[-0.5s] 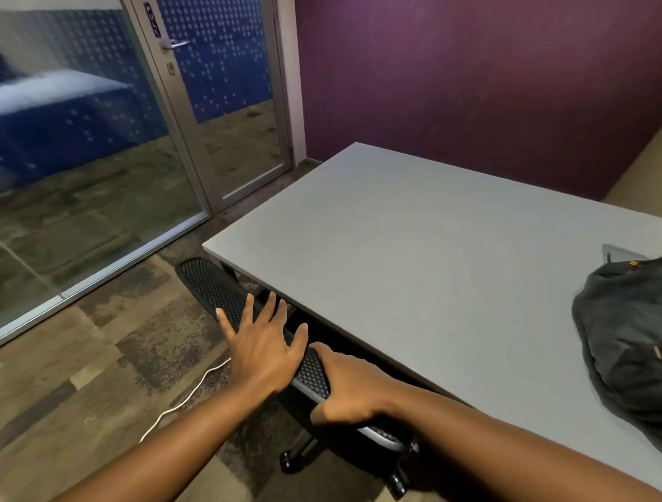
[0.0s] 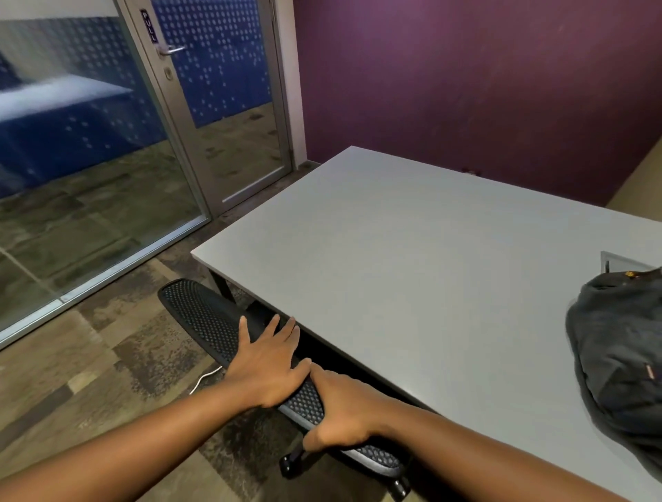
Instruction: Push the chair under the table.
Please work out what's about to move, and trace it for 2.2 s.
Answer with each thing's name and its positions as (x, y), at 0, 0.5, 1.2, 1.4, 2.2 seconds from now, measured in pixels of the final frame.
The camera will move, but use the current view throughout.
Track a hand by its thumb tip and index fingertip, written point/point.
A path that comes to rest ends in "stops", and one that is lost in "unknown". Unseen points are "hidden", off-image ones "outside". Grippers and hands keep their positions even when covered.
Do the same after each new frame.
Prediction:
black mesh office chair: (295, 398) (270, 387) (234, 361) (243, 356) (292, 359)
left hand: (315, 359)/(303, 320) (267, 408)/(302, 344) (219, 374)/(251, 338) (223, 368)/(253, 337) (281, 381)/(299, 356)
right hand: (299, 443)/(298, 366) (282, 436)/(275, 353) (250, 385)/(268, 343) (250, 413)/(267, 374) (308, 383)/(311, 340)

